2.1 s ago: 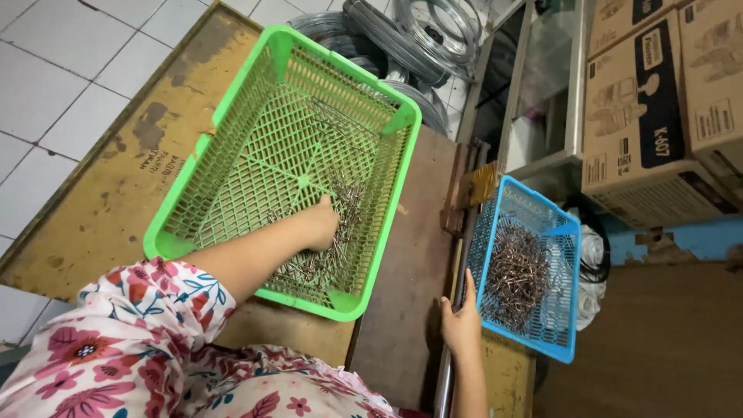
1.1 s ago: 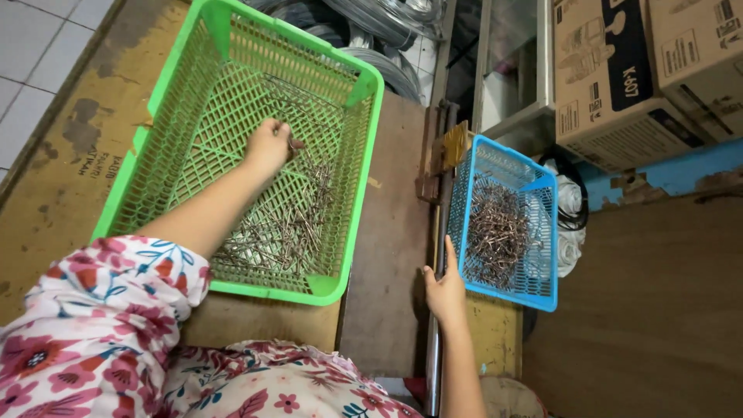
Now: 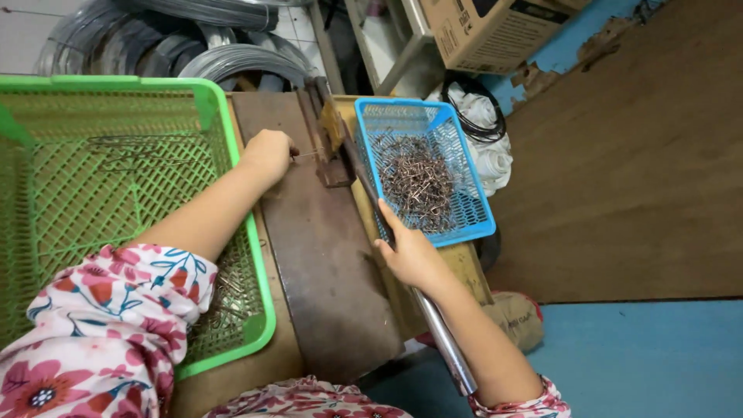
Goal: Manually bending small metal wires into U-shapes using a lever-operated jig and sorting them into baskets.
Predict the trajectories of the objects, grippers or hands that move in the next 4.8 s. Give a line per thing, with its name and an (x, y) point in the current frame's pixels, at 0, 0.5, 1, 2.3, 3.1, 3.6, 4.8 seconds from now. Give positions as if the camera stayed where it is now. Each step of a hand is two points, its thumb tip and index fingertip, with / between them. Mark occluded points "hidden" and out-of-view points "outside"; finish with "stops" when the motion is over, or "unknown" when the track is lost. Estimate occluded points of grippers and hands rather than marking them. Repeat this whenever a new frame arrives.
long steel lever handle: (383, 226) (386, 219) (377, 225) (374, 236) (372, 237) (369, 231) (369, 232)
small copper-colored wire piece: (305, 156) (319, 148) (323, 146) (332, 146) (332, 146) (318, 142) hidden
left hand: (291, 158)/(294, 155) (316, 153)/(319, 152) (318, 147)/(322, 143) (419, 223)/(429, 191) (396, 201)/(390, 173) (312, 148)/(312, 144) (287, 163)/(267, 128)
right hand: (377, 247)/(379, 201) (378, 245)/(383, 200) (371, 248)/(378, 205) (361, 250)/(374, 258) (364, 250)/(379, 231) (360, 255)/(373, 208) (361, 251)/(375, 215)

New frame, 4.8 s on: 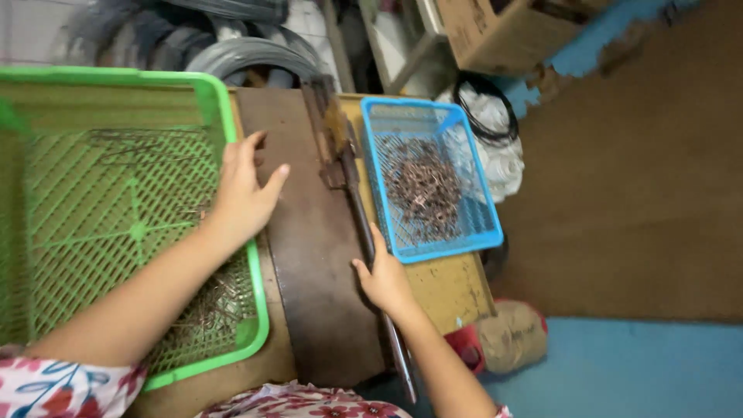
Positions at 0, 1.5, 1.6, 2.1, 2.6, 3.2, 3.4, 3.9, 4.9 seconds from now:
long steel lever handle: (367, 244) (377, 227) (376, 225) (378, 240) (384, 232) (378, 232) (377, 233) (373, 236) (375, 249)
small copper-colored wire piece: hidden hidden (216, 212) (308, 156) (313, 152) (323, 150) (327, 149) (326, 149) (340, 159)
left hand: (283, 171)/(263, 134) (221, 209)/(220, 216) (218, 214)/(222, 216) (295, 168)/(292, 165) (305, 154)/(307, 149) (322, 151)/(324, 144) (324, 152)/(327, 146) (326, 156)/(325, 142) (426, 239)/(432, 201)
right hand: (357, 263)/(374, 226) (367, 249)/(384, 221) (366, 250)/(384, 221) (365, 257)/(379, 217) (369, 260)/(386, 211) (370, 258)/(384, 214) (369, 259)/(382, 216) (367, 258)/(380, 221) (371, 264)/(379, 268)

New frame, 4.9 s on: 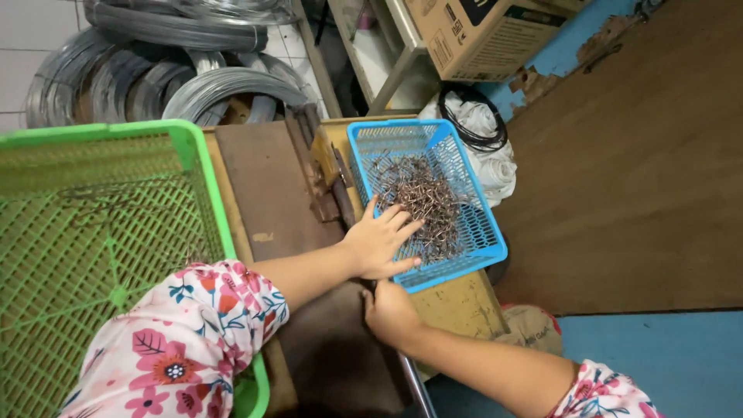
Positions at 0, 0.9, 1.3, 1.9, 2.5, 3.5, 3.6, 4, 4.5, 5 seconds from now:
long steel lever handle: (367, 276) (368, 276) (364, 279) (380, 261) (366, 274) (371, 254) (371, 253) (373, 256) stops
left hand: (419, 262)/(422, 220) (409, 251)/(406, 213) (305, 183)/(301, 171) (308, 194)/(309, 199) (293, 215)/(288, 222) (214, 359)/(189, 300) (174, 351)/(190, 296) (192, 318)/(192, 296) (156, 290)/(161, 276) (141, 290)/(141, 289)
right hand: (365, 292)/(374, 294) (362, 285)/(374, 286) (357, 301)/(368, 253) (371, 289)/(381, 237) (356, 293)/(372, 253) (361, 278)/(375, 244) (362, 277)/(376, 243) (364, 280)/(378, 249) stops

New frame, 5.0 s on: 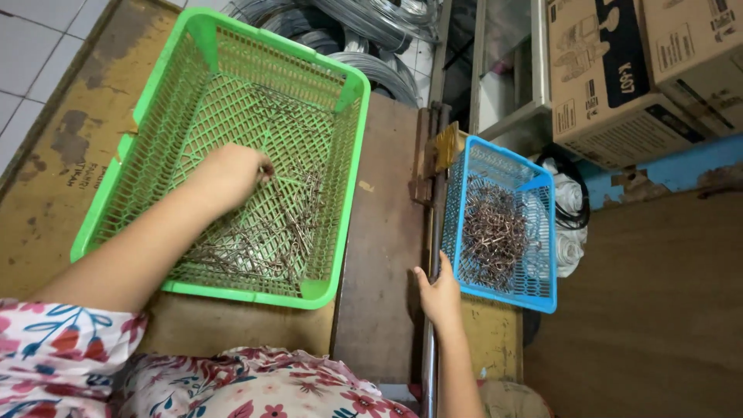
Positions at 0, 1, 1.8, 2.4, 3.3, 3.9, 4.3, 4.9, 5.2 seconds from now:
long steel lever handle: (434, 255) (461, 264) (454, 256) (441, 262) (433, 268) (431, 271) (435, 272) (437, 271) (459, 263)
small copper-colored wire piece: (269, 174) (410, 166) (420, 169) (423, 171) (428, 175) (428, 175) (425, 173) (420, 171) (418, 200)
left hand: (265, 180)/(264, 179) (393, 170)/(397, 164) (415, 172)/(419, 166) (424, 182)/(445, 147) (489, 274)/(504, 247) (486, 278)/(501, 244) (421, 190)/(427, 158) (404, 161)/(405, 164) (415, 195)/(412, 199)
right hand: (419, 270)/(438, 253) (439, 278)/(465, 248) (441, 274)/(462, 245) (429, 275)/(449, 254) (421, 273)/(424, 288) (418, 278)/(425, 289) (425, 281)/(442, 265) (420, 287)/(446, 251) (439, 281)/(467, 245)

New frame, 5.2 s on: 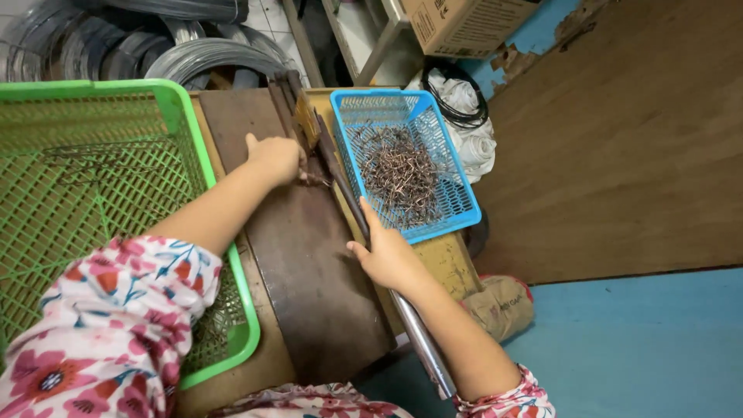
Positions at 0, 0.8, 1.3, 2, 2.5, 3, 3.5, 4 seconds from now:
long steel lever handle: (362, 221) (353, 233) (356, 239) (364, 218) (365, 221) (359, 219) (354, 231) (359, 230)
small copper-colored wire piece: hidden hidden hidden hidden hidden (192, 189) (278, 172) (273, 140)
left hand: (300, 170)/(300, 175) (306, 111)/(329, 84) (227, 254)/(179, 219) (220, 269)/(217, 241) (208, 251)/(201, 250) (169, 206)/(180, 195) (276, 166)/(282, 170) (263, 157)/(263, 145)
right hand: (350, 248)/(363, 200) (344, 251)/(359, 214) (345, 249)/(357, 215) (354, 235)/(365, 214) (351, 239)/(362, 219) (350, 239)/(365, 215) (340, 244)/(356, 213) (346, 244)/(360, 209)

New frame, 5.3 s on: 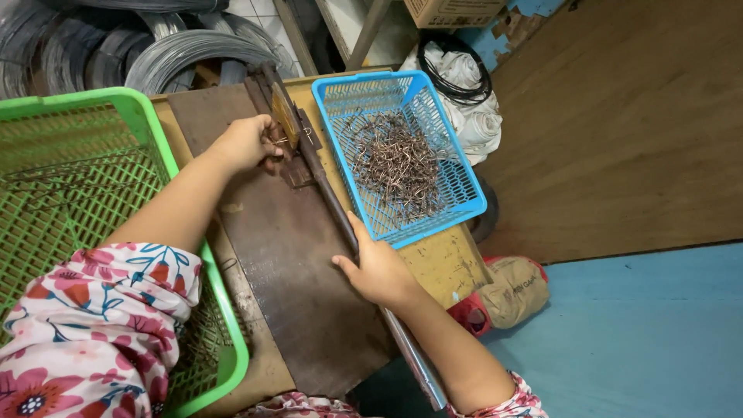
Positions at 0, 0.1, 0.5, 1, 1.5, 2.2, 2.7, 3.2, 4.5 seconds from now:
small copper-colored wire piece: (282, 140) (282, 140) (284, 140) (289, 144) (295, 149) (295, 149) (295, 149) (289, 143) hidden
left hand: (284, 155)/(281, 145) (284, 153)/(281, 144) (287, 152)/(284, 143) (281, 137)/(276, 101) (408, 224)/(401, 181) (407, 226)/(403, 188) (377, 194)/(365, 172) (277, 146)/(280, 144) (238, 193)/(232, 197)
right hand: (336, 261)/(351, 214) (336, 261)/(350, 214) (339, 260)/(351, 215) (342, 259)/(356, 236) (351, 248)/(365, 254) (348, 249)/(363, 254) (347, 255)/(366, 231) (347, 261)/(350, 213) (344, 259)/(355, 217)

